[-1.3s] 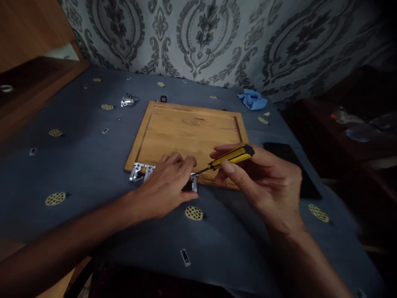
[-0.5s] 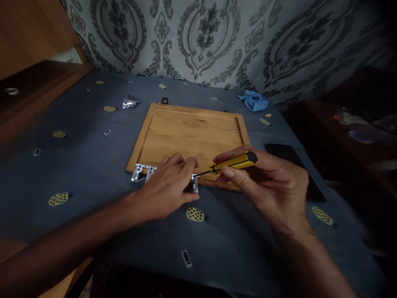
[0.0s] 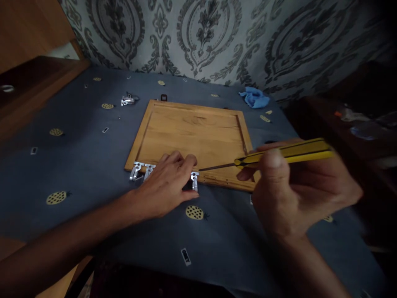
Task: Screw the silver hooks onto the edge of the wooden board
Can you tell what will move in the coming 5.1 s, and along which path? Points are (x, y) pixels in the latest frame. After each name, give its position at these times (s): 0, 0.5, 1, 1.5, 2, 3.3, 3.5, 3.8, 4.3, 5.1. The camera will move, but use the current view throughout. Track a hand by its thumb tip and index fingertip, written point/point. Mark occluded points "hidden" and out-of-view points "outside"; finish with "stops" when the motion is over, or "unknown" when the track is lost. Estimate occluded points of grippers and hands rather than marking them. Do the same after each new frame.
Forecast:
yellow and black screwdriver: (273, 156) (241, 160) (234, 161) (230, 162) (227, 156) (233, 158) (230, 161) (225, 157) (226, 157) (221, 155)
right hand: (260, 149)/(254, 156) (227, 155)/(231, 160) (221, 161)/(224, 155) (212, 167)/(216, 168) (206, 156)/(219, 162) (216, 159)/(221, 162) (210, 161)/(220, 166) (202, 158)/(222, 165) (205, 158)/(218, 164) (202, 161)/(212, 164)

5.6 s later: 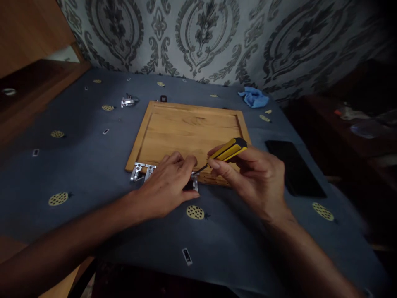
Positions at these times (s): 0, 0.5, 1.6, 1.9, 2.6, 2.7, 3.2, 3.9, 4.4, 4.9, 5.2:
yellow and black screwdriver: (223, 155) (284, 145) (227, 155) (227, 155) (237, 156) (237, 155) (231, 156) (232, 157) (238, 156) stops
left hand: (196, 192)/(195, 173) (195, 193)/(196, 173) (196, 191)/(196, 171) (195, 191)/(195, 172) (196, 191)/(196, 173) (196, 192)/(196, 173) (196, 192)/(195, 173) (195, 192)/(195, 172) (195, 193)/(195, 171) (190, 187)/(191, 160) (185, 185)/(185, 152)
right hand: (203, 159)/(208, 159) (250, 157)/(245, 153) (210, 161)/(209, 162) (211, 162)/(210, 160) (222, 159)/(220, 159) (221, 159)/(219, 159) (217, 160)/(216, 158) (216, 163)/(215, 159) (223, 161)/(221, 158) (221, 162)/(221, 162) (222, 159)/(223, 164)

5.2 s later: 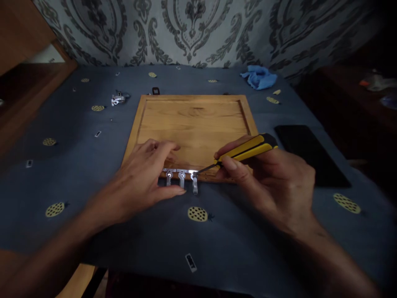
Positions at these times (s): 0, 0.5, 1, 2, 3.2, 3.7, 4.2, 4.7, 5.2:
yellow and black screwdriver: (241, 152) (241, 155) (246, 154) (247, 151) (249, 153) (237, 154) stops
left hand: (182, 187)/(179, 151) (184, 177)/(186, 166) (184, 168)/(185, 158) (198, 190)/(199, 167) (159, 147)/(163, 141) (78, 122)/(80, 116) (101, 122)/(112, 121) (117, 123)/(114, 119) (105, 126)/(111, 127)
right hand: (219, 158)/(221, 163) (224, 159)/(224, 166) (229, 156)/(228, 165) (233, 153)/(234, 168) (229, 155)/(228, 164) (224, 158)/(220, 155) unknown

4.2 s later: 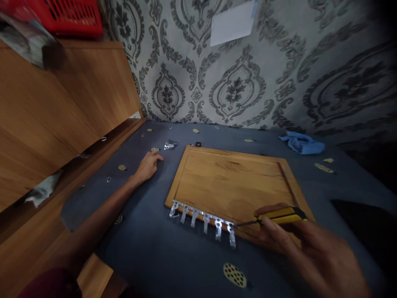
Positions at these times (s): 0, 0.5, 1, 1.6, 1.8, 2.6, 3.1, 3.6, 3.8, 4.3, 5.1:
left hand: (156, 160)/(163, 160) (166, 161)/(164, 158) (159, 163)/(162, 164) (205, 194)/(204, 194) (228, 214)/(225, 216) (232, 225)/(235, 230) (232, 226)/(234, 232) (234, 225)/(235, 234) (233, 226)/(236, 234) (229, 226)/(231, 230) (232, 228)/(234, 234)

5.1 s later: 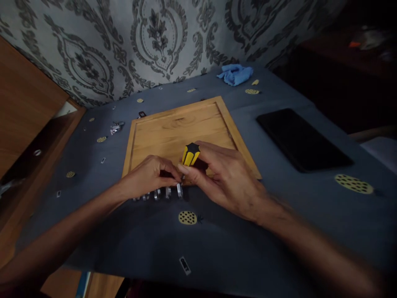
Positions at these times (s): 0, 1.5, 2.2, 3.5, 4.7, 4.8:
yellow and black screwdriver: (190, 156) (185, 162) (184, 164) (184, 163) (214, 221) (214, 221)
left hand: (177, 182)/(178, 186) (178, 182)/(179, 180) (183, 191)/(181, 181) (185, 201)/(179, 189) stops
right hand: (182, 163)/(193, 173) (178, 168)/(187, 176) (178, 168)/(187, 175) (176, 167)/(187, 173) (185, 185)/(180, 189) (185, 185)/(180, 188)

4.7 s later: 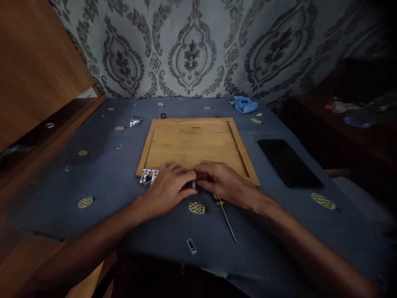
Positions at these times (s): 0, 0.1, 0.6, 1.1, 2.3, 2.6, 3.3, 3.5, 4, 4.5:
left hand: (198, 192)/(195, 183) (198, 192)/(195, 184) (196, 191)/(194, 174) (194, 190)/(193, 169) (191, 188)/(192, 170) stops
right hand: (200, 180)/(195, 182) (200, 180)/(195, 182) (197, 179)/(190, 180) (199, 180)/(189, 176) (207, 187)/(202, 191) (206, 187)/(200, 192) (203, 189)/(205, 195) (203, 189)/(205, 196) (205, 191)/(202, 194) (209, 191)/(200, 195)

